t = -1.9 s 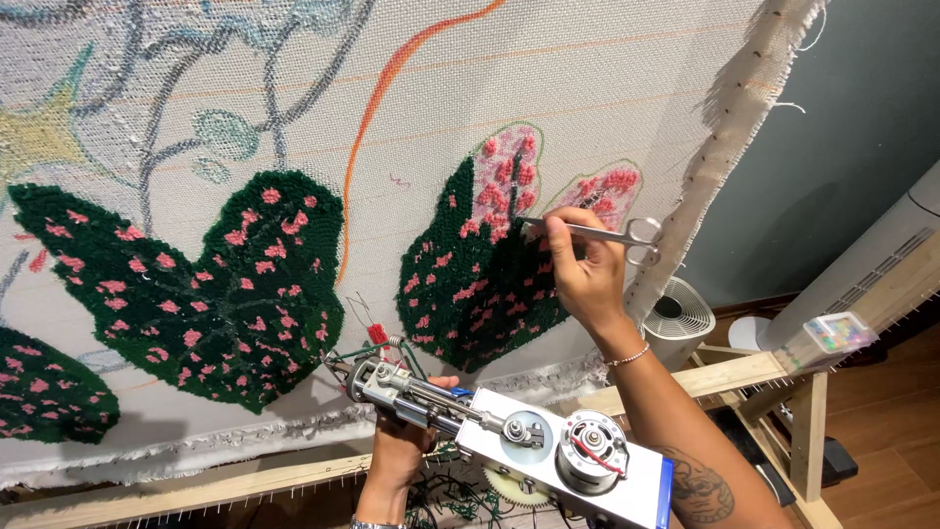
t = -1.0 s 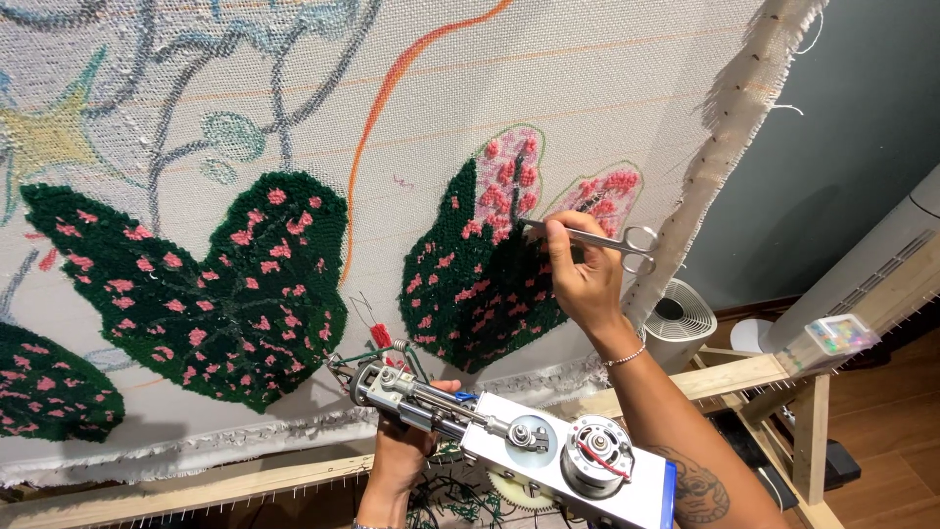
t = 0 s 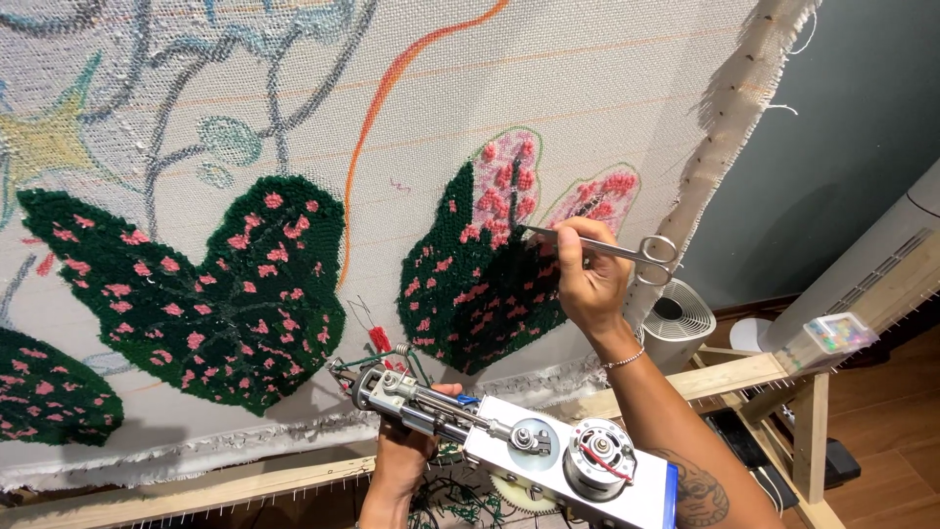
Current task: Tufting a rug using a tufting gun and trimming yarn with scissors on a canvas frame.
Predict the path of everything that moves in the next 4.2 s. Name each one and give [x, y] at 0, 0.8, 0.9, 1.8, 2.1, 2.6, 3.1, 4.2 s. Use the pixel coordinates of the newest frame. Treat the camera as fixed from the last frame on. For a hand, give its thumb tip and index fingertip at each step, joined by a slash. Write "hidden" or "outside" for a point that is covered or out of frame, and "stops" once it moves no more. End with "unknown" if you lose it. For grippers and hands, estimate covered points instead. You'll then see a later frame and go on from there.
small steel scissors: [607, 248] [600, 245] [598, 244] [592, 240] [602, 250] [584, 257] [593, 257] [583, 260]
right hand: [566, 232]/[561, 227] [561, 231]/[557, 230] [557, 230]/[554, 227] [548, 230]/[546, 226] [557, 237]/[551, 232] [539, 236]/[540, 229] stops

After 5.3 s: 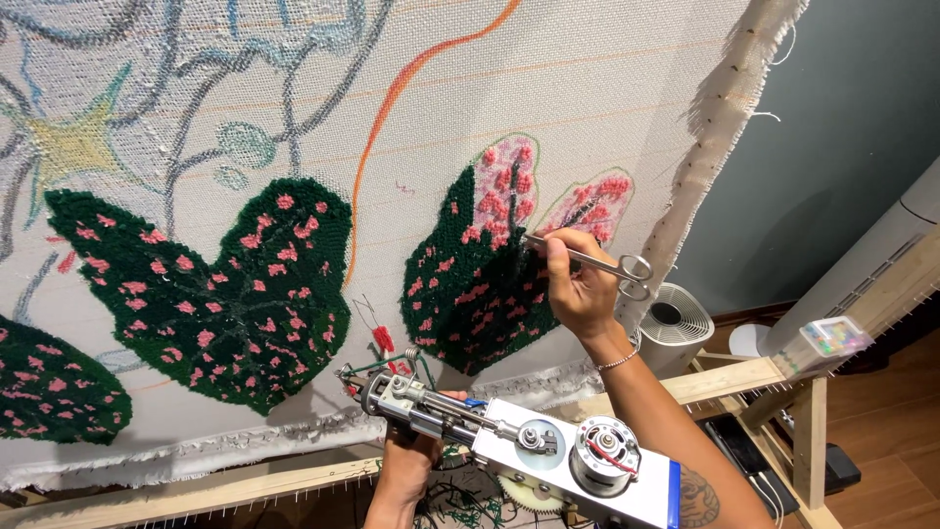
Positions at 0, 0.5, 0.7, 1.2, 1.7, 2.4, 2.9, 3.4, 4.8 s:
left hand: [445, 410]/[457, 397] [445, 409]/[461, 398] [443, 411]/[457, 400] [443, 415]/[455, 401] [444, 417]/[456, 402] [448, 417]/[459, 404] [443, 424]/[456, 409] [444, 429]/[453, 412] [443, 430]/[450, 419]

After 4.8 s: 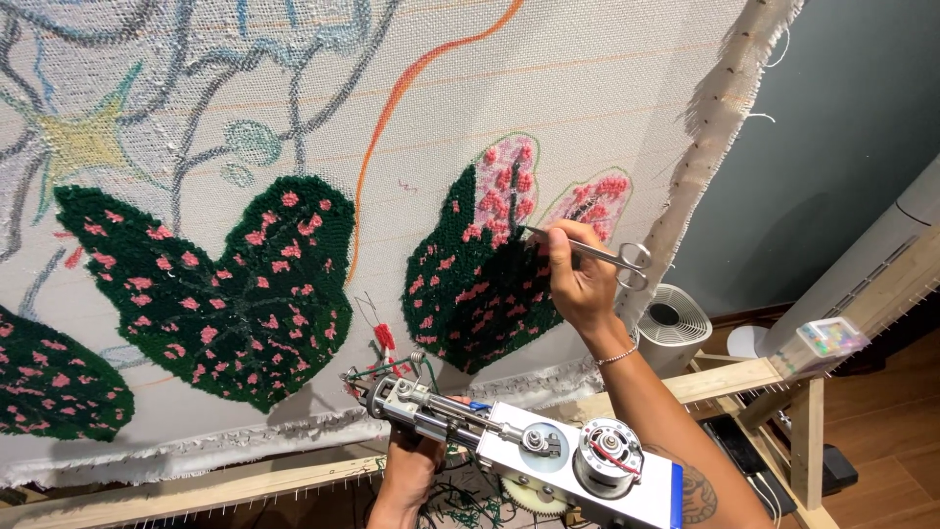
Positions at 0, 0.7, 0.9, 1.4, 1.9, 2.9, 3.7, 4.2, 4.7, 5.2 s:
silver and blue tufting gun: [539, 453] [539, 453] [539, 455] [541, 456] [540, 457] [535, 447] [483, 431] [530, 390] [686, 328] [741, 340]
small steel scissors: [593, 251] [593, 255] [588, 254] [590, 256] [590, 259] hidden hidden hidden [679, 490] [679, 490]
dark green yarn strand: hidden hidden hidden hidden hidden [423, 372] [367, 384] [357, 355] [580, 417] [593, 424]
left hand: [444, 426]/[451, 415] [442, 426]/[448, 423] [442, 437]/[439, 442] [444, 442]/[439, 444] [442, 436]/[437, 445] [436, 421]/[447, 409] [388, 431]/[389, 432] [431, 400]/[433, 401] [540, 329]/[545, 327] [590, 349]/[601, 343]
right hand: [554, 235]/[550, 230] [555, 236]/[549, 230] [548, 235]/[544, 231] [551, 237]/[545, 233] [549, 238]/[545, 233] [561, 373]/[555, 370] [607, 418]/[603, 417] [620, 414]/[602, 389] [764, 414]/[733, 397] [810, 432]/[775, 403]

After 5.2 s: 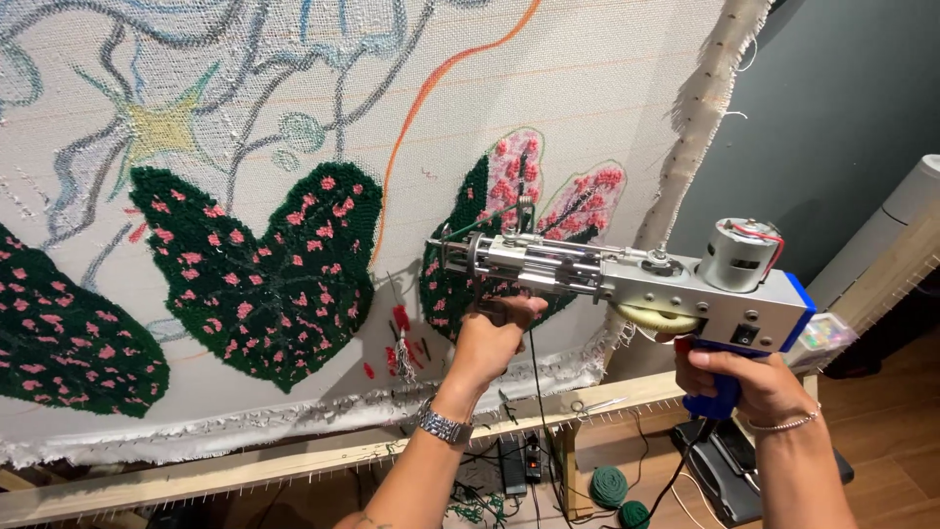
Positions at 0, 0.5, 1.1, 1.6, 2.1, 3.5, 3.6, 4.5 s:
silver and blue tufting gun: [646, 289] [667, 279] [585, 189] [487, 254] [464, 282] [688, 285] [709, 287] [697, 279]
dark green yarn strand: [535, 367] [546, 351] [549, 324] [745, 225] hidden [507, 360] [522, 350] [552, 317]
left hand: [531, 305]/[542, 301] [550, 300]/[560, 300] [466, 237]/[485, 239] [390, 275]/[407, 280] [378, 303]/[380, 317] [554, 288]/[557, 272] [536, 278]/[541, 257] [493, 235]/[494, 237]
right hand: [699, 358]/[677, 341] [719, 350]/[699, 336] [623, 411]/[638, 416] [752, 194]/[746, 198] unknown

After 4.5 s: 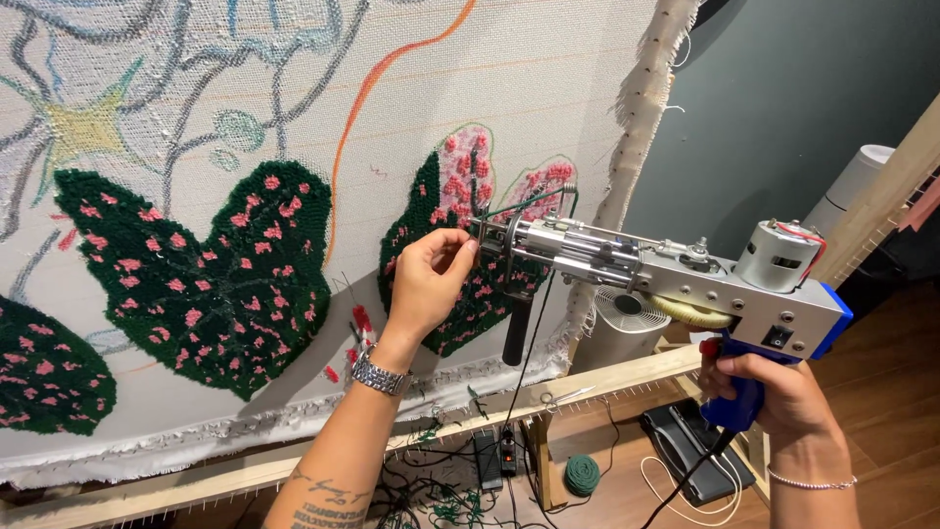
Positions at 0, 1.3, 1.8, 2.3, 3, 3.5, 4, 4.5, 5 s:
silver and blue tufting gun: [684, 285] [661, 293] [659, 291] [643, 286] [617, 299] [630, 292] [662, 298] [682, 301] [693, 300]
dark green yarn strand: [536, 331] [530, 371] [526, 379] [520, 367] [511, 356] [496, 410] [531, 355] [542, 349] [548, 337]
left hand: [472, 245]/[473, 247] [570, 312]/[559, 297] [566, 309]/[556, 296] [536, 287]/[544, 298] [516, 285]/[513, 287] [523, 275]/[518, 274] [552, 288]/[552, 277] [568, 288]/[571, 288] [519, 260]/[539, 265]
right hand: [728, 365]/[710, 352] [700, 371]/[700, 357] [697, 371]/[693, 357] [670, 362]/[665, 329] [632, 376]/[626, 360] [645, 369]/[638, 353] [693, 382]/[690, 357] [708, 383]/[702, 354] [721, 390]/[715, 364]

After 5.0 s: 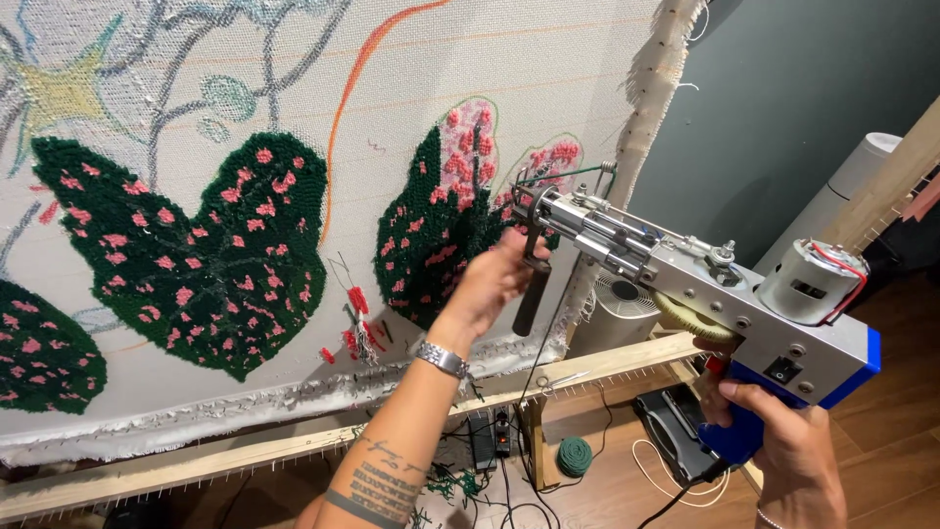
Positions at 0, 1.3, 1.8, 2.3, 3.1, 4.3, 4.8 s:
silver and blue tufting gun: [705, 291] [669, 292] [664, 287] [647, 277] [644, 266] [705, 282] [670, 292]
dark green yarn strand: [551, 326] [536, 360] [533, 356] [524, 354] [491, 384] [548, 344] [541, 361]
left hand: [523, 245]/[544, 250] [563, 305]/[562, 311] [562, 304]/[562, 306] [561, 281]/[559, 276] [549, 267]/[549, 254] [571, 286]/[580, 282] [560, 313]/[565, 313]
right hand: [730, 386]/[724, 359] [703, 385]/[695, 367] [696, 379]/[688, 358] [678, 364]/[673, 334] [669, 350]/[664, 329] [740, 375]/[733, 355] [711, 379]/[706, 361]

